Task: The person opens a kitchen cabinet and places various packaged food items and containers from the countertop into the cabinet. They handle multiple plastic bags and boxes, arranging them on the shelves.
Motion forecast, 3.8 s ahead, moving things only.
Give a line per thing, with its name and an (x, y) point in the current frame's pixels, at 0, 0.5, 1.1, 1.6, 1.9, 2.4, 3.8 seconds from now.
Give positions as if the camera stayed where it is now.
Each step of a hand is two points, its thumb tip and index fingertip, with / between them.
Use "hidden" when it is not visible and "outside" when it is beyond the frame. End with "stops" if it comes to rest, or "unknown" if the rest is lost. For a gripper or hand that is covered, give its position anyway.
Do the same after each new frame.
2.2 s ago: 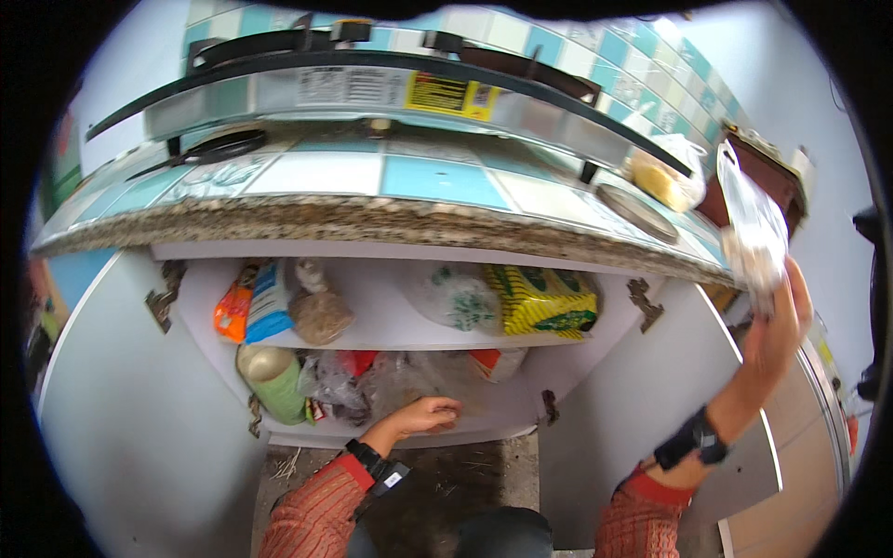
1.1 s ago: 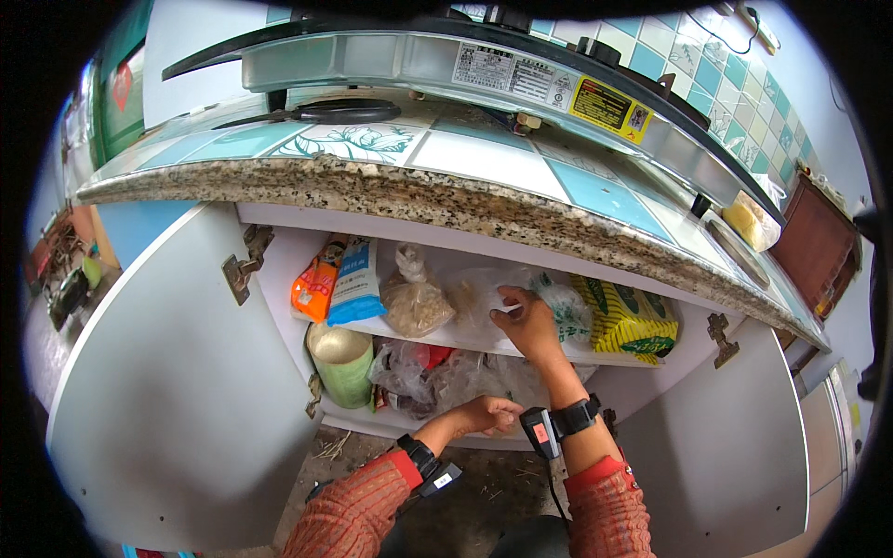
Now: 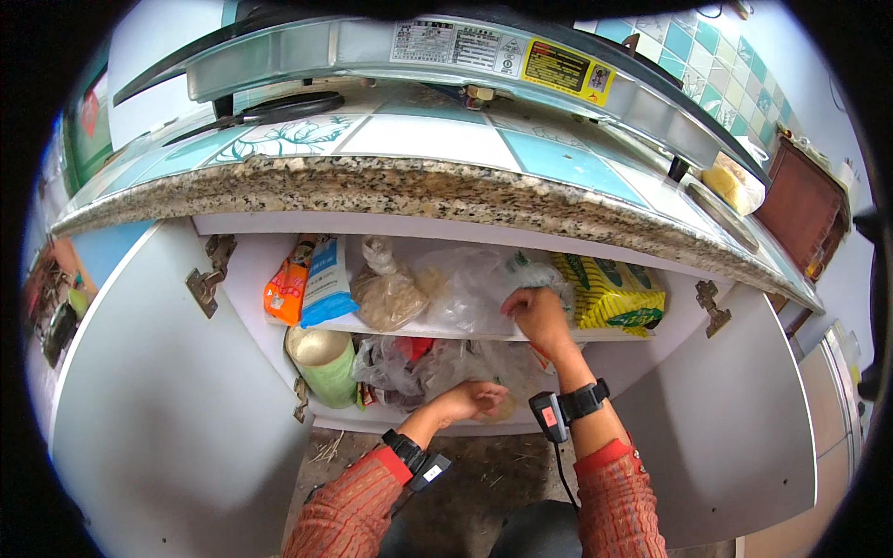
small clear plastic bag of pale brown pieces: (458, 287) (441, 284) (422, 275) (423, 277) (465, 274) (522, 373) (482, 360)
left hand: (497, 400)/(505, 393) (497, 403)/(504, 397) (455, 330)/(454, 298) (451, 333)/(452, 307) (435, 349)/(449, 346) (453, 380)/(440, 355) (419, 381)/(415, 372)
right hand: (516, 307)/(507, 299) (451, 280)/(466, 240) (440, 259)/(443, 252) (432, 294)/(441, 267) (483, 270)/(484, 269) (541, 365)/(536, 358) (494, 360)/(497, 361)

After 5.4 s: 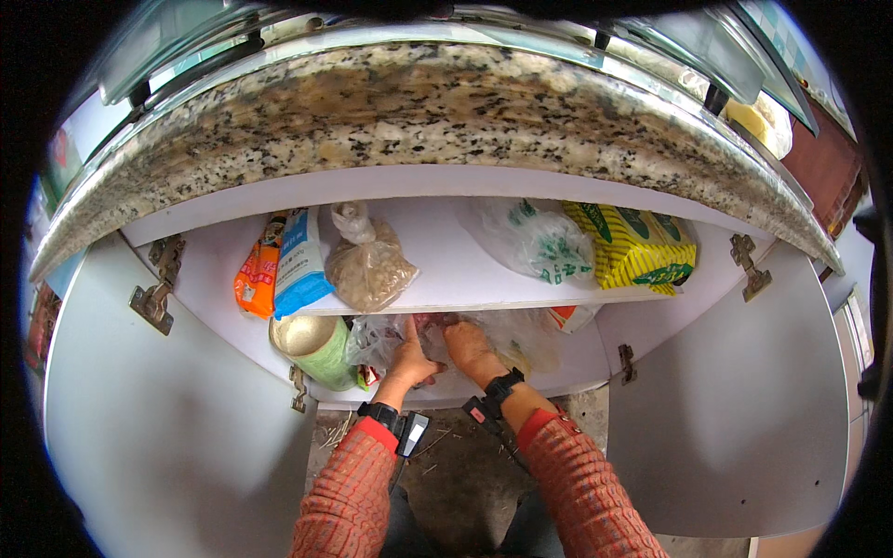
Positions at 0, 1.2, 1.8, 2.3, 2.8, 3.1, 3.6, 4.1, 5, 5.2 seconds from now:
clear plastic bag of dark red dried food: (384, 343) (385, 338) (389, 341) (411, 340) (425, 346) (422, 344) (412, 344) (398, 340) (395, 333) (395, 333)
left hand: (441, 368)/(406, 314) (430, 350)/(426, 332) (443, 381)/(445, 357) (419, 346)/(418, 315) (419, 329)/(431, 318) (408, 333)/(411, 318) (401, 328)/(390, 301) (432, 361)/(431, 343) (449, 357)/(459, 358) (475, 363)/(486, 363)
right hand: (445, 348)/(447, 338) (524, 340)/(531, 327) (511, 350)/(523, 311) (437, 365)/(451, 338) (462, 323)/(466, 320) (467, 320)/(472, 323) (433, 346)/(433, 336) (442, 356)/(444, 339) (490, 349)/(481, 341) (585, 327)/(576, 325)

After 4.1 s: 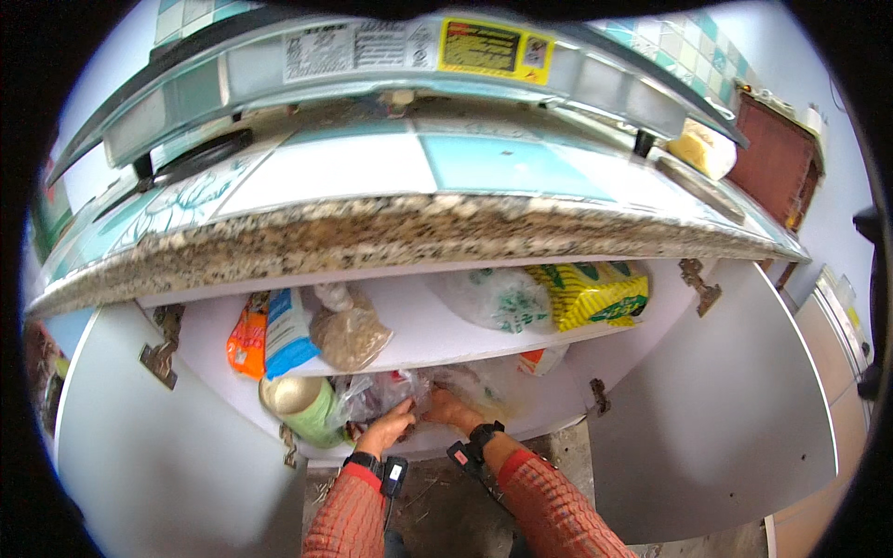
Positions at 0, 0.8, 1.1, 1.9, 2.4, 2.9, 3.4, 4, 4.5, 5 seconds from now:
round metal lid: (700, 190) (700, 190) (700, 190) (700, 190) (593, 433) (294, 393) stops
left hand: (413, 415)/(411, 398) (429, 409)/(438, 409) (454, 412)/(463, 412) (447, 417)/(453, 410) (416, 408)/(423, 406) (350, 401)/(338, 379) (395, 429)/(381, 423) (411, 430)/(407, 412) (460, 377)/(469, 384) (490, 423)/(491, 415)
right hand: (422, 410)/(422, 394) (467, 399)/(457, 392) (546, 367)/(539, 366) (742, 242)/(746, 195) (658, 451)/(651, 440) (369, 433)/(361, 424) (313, 409)/(305, 394) (322, 416)/(313, 397) (469, 394)/(470, 384) (514, 542)/(503, 537)

